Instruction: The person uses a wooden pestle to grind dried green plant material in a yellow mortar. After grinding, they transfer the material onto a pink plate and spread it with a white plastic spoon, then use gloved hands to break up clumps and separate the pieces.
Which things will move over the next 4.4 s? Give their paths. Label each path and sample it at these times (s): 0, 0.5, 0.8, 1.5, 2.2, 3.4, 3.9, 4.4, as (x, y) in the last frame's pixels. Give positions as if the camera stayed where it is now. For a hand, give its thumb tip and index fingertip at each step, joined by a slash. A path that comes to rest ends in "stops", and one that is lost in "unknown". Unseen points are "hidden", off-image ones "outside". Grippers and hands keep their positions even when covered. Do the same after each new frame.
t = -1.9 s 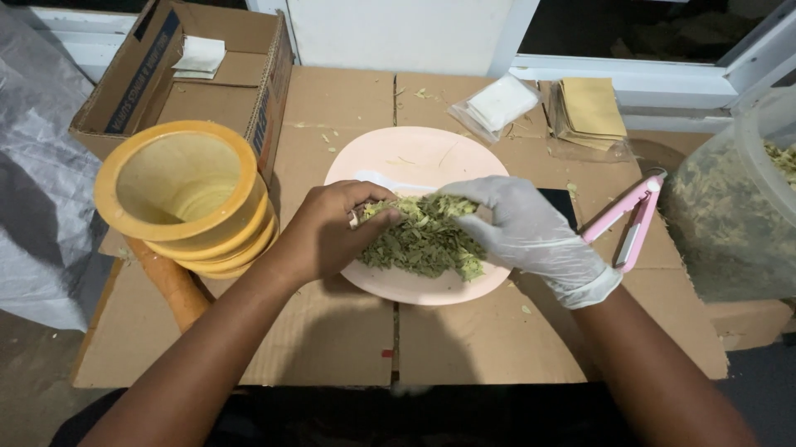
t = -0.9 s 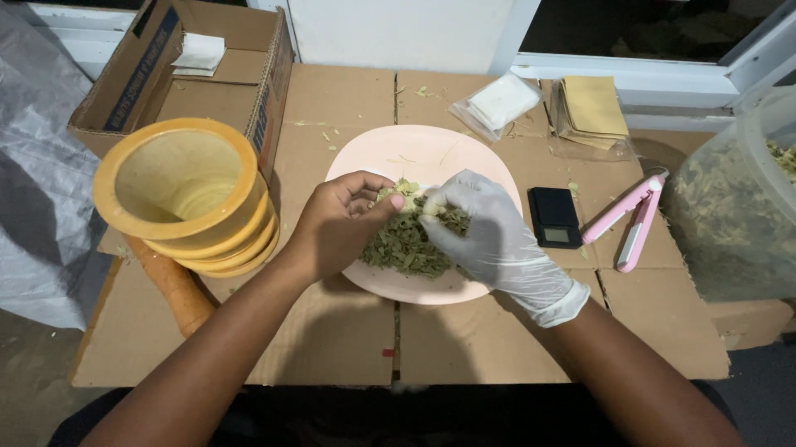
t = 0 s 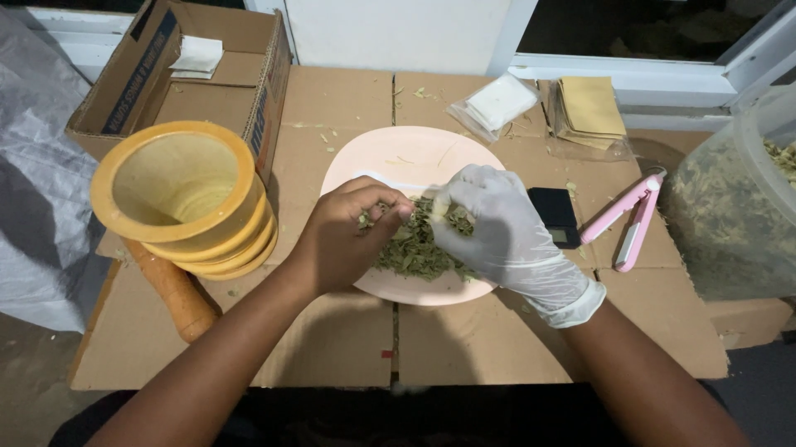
left hand: (404, 206)/(408, 209) (400, 198)/(401, 186) (392, 198)/(397, 184) (392, 233)/(393, 211) (393, 236)/(397, 215) (383, 201)/(384, 171) (381, 194)/(383, 172) (382, 210)/(391, 195)
right hand: (426, 229)/(439, 218) (432, 213)/(443, 210) (433, 206)/(441, 204) (425, 156)/(434, 156) (431, 214)/(444, 207) (419, 207)/(412, 205) (415, 202)/(405, 200) (427, 161)/(427, 161)

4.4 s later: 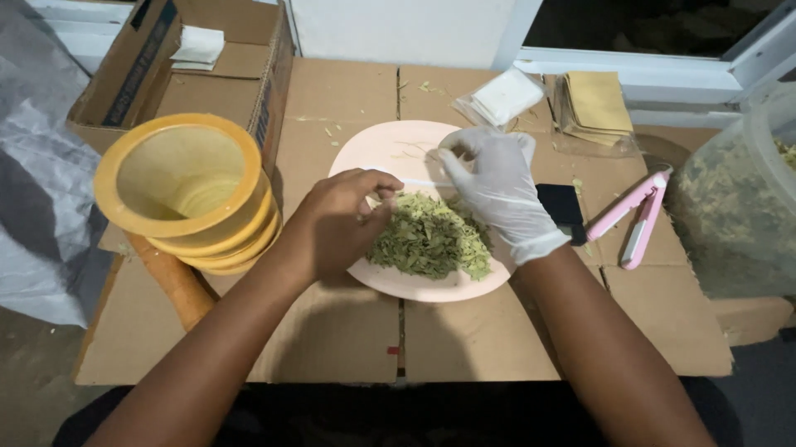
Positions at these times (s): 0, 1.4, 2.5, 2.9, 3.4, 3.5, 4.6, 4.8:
left hand: (389, 205)/(397, 190) (412, 242)/(409, 233) (392, 256)/(384, 217) (396, 228)/(397, 197) (383, 222)/(396, 196) (383, 222)/(397, 197) (382, 249)/(394, 213) (372, 213)/(388, 202)
right hand: (434, 156)/(434, 155) (449, 198)/(438, 189) (423, 259)/(406, 213) (430, 216)/(411, 190) (441, 206)/(426, 183) (447, 208)/(431, 186) (482, 247)/(475, 219) (499, 233)/(487, 210)

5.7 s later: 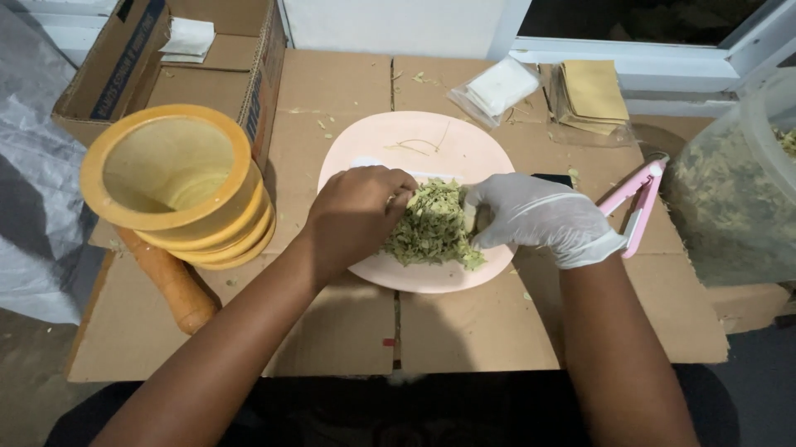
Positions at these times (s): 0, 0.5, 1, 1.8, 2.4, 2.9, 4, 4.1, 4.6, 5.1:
left hand: (405, 195)/(409, 198) (405, 196)/(416, 184) (402, 200)/(416, 184) (406, 203)/(419, 180) (404, 199)/(415, 173) (403, 196)/(399, 184) (393, 199)/(391, 196) (393, 200)/(391, 197) (400, 196)/(394, 175) (403, 195)/(403, 170)
right hand: (479, 253)/(468, 224) (482, 236)/(460, 216) (461, 258)/(445, 232) (435, 234)/(436, 216) (431, 224)/(438, 210) (431, 220)/(436, 211) (470, 226)/(456, 219) (460, 217)/(452, 215) (418, 199)/(410, 178) (416, 196)/(407, 168)

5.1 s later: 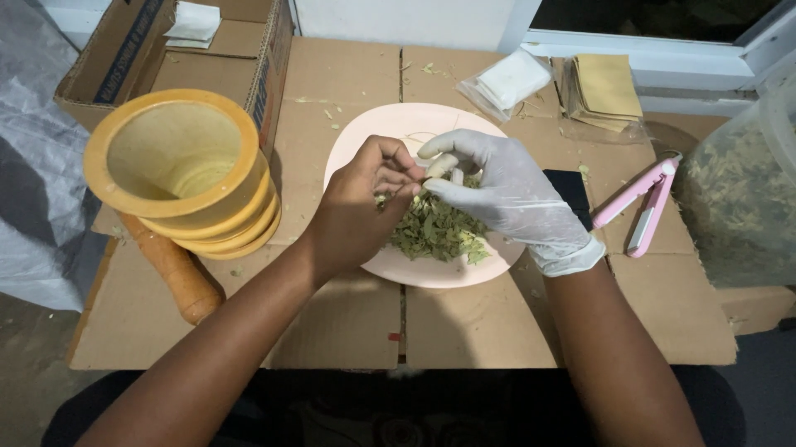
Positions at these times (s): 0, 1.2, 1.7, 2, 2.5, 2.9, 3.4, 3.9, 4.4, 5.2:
pile of dried green leaves: (435, 225) (435, 225) (435, 225) (435, 225) (435, 225) (435, 225) (442, 216) (444, 211) (438, 213) (433, 216)
left hand: (411, 188)/(411, 162) (383, 216)/(398, 186) (415, 240)/(411, 205) (415, 238)/(412, 207) (407, 238)/(403, 208) (408, 239)/(405, 207) (424, 209)/(420, 184) (428, 200)/(424, 181) (419, 210)/(417, 183) (387, 218)/(400, 197)
right hand: (424, 189)/(415, 160) (435, 159)/(426, 155) (425, 209)/(422, 198) (426, 204)/(421, 191) (433, 198)/(424, 184) (435, 202)/(426, 186) (427, 172)/(420, 159) (426, 142)/(419, 135) (437, 172)/(424, 162) (450, 207)/(431, 187)

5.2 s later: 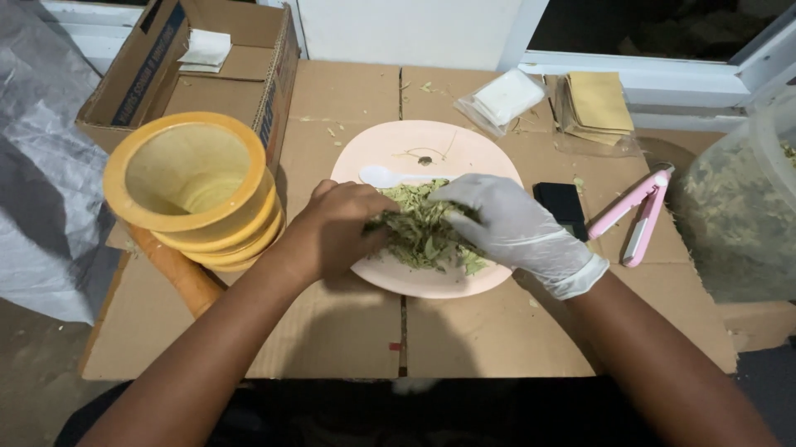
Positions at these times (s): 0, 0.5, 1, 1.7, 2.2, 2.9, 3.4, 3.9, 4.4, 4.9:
left hand: (385, 230)/(398, 209) (378, 232)/(400, 205) (369, 240)/(387, 208) (402, 237)/(408, 210) (414, 238)/(418, 213) (424, 229)/(429, 220) (414, 204)/(415, 204) (414, 209)/(420, 204) (423, 241)/(414, 234) (422, 224)/(411, 217)
right hand: (445, 219)/(427, 200) (455, 215)/(435, 190) (480, 245)/(449, 186) (445, 245)/(447, 225) (446, 231)/(448, 223) (433, 239)/(439, 209) (431, 220)/(428, 210) (437, 212)/(435, 212) (445, 208)/(448, 202) (435, 225)/(435, 219)

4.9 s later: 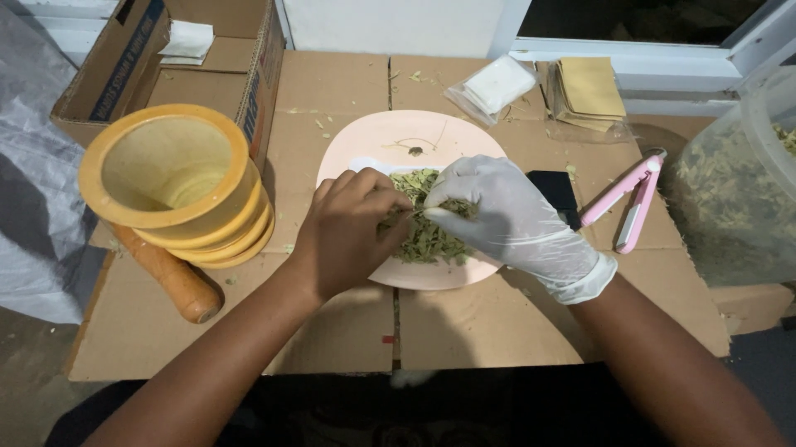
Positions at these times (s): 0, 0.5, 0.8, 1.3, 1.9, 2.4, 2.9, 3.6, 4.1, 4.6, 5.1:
pile of dried green leaves: (424, 220) (425, 220) (424, 221) (423, 219) (421, 216) (424, 217) (416, 218) (418, 218) (412, 218) (418, 218) (404, 219)
left hand: (413, 215)/(403, 209) (411, 213)/(403, 207) (413, 212)/(406, 206) (406, 209)/(405, 186) (386, 252)/(397, 202) (398, 247)/(397, 205) (398, 235)/(401, 213) (389, 201)/(403, 174) (389, 205)/(400, 166) (382, 208)/(397, 184) (374, 249)/(393, 189)
right hand: (427, 216)/(426, 210) (431, 209)/(432, 204) (425, 212)/(425, 209) (427, 207)/(428, 204) (416, 145)/(419, 146) (441, 180)/(431, 177) (418, 214)/(412, 203) (435, 202)/(426, 182) (404, 207)/(403, 191) (432, 196)/(419, 189) (425, 219)/(403, 198)

